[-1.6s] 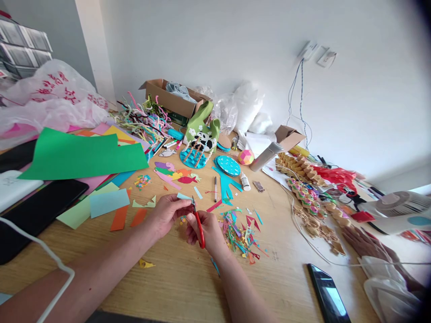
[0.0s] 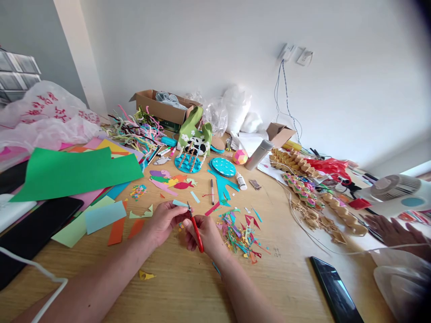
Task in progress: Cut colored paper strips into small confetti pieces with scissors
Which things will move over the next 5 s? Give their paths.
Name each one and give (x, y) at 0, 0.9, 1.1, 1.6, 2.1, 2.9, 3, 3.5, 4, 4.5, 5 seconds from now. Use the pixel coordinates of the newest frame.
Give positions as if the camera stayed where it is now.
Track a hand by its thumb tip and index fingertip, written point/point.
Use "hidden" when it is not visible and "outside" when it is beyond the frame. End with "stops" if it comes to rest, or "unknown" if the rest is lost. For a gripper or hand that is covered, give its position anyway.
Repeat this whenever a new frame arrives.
light blue paper strip: (180, 204) (181, 201) (181, 202) (184, 199) (185, 199) (187, 200) (187, 200) (189, 202) (190, 204) (191, 205) (193, 207)

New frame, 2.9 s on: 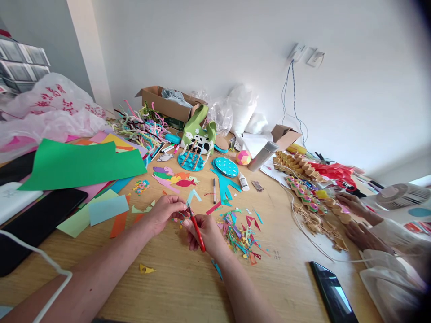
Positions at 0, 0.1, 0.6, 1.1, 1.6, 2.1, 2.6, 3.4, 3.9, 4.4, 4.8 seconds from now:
light blue paper strip: (190, 197) (190, 197) (192, 199) (192, 201) (193, 202) (195, 205) hidden hidden hidden hidden hidden

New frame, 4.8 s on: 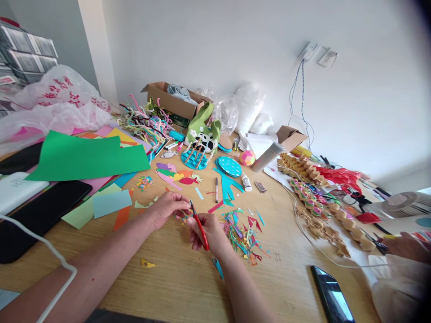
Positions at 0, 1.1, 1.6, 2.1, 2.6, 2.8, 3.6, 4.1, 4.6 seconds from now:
red-handled scissors: (199, 224) (199, 225) (200, 225) (199, 225) (199, 226) (200, 226) (208, 220) (197, 225) (195, 229)
left hand: (192, 206)/(190, 207) (192, 206)/(191, 207) (191, 205)/(190, 205) (191, 207)/(190, 207) (191, 205)/(190, 207) (191, 204)/(190, 207) (185, 211)/(186, 213) (192, 211)/(202, 210) (192, 211)/(197, 212)
right hand: (184, 221)/(188, 233) (184, 221)/(191, 232) (184, 222)/(192, 232) (185, 222)/(191, 232) (185, 222)/(191, 233) (185, 221)/(191, 233) (196, 209)/(198, 222) (197, 216)/(202, 221) (200, 219)/(203, 221)

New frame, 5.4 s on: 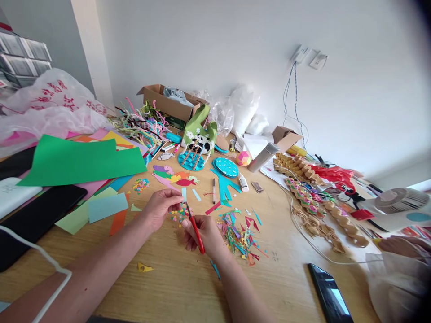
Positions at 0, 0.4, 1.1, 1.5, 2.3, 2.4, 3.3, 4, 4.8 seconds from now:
left hand: (187, 199)/(183, 198) (187, 200)/(184, 198) (189, 203)/(186, 207) (191, 204)/(188, 206) (191, 205)/(189, 207) (191, 205)/(189, 207) (190, 207)/(187, 210) (190, 206)/(184, 210) (189, 207)/(189, 210)
right hand: (180, 223)/(186, 234) (180, 222)/(186, 233) (183, 219)/(185, 231) (185, 217)/(187, 229) (186, 216)/(183, 227) (186, 216)/(183, 227) (183, 219)/(187, 230) stops

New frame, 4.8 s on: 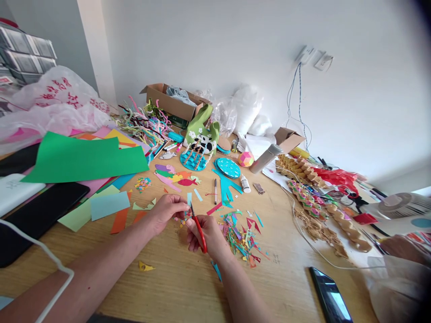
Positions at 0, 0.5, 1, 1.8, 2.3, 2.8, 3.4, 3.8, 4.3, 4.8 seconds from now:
light blue paper strip: (189, 198) (190, 199) (192, 200) (194, 202) (195, 203) (196, 206) stops

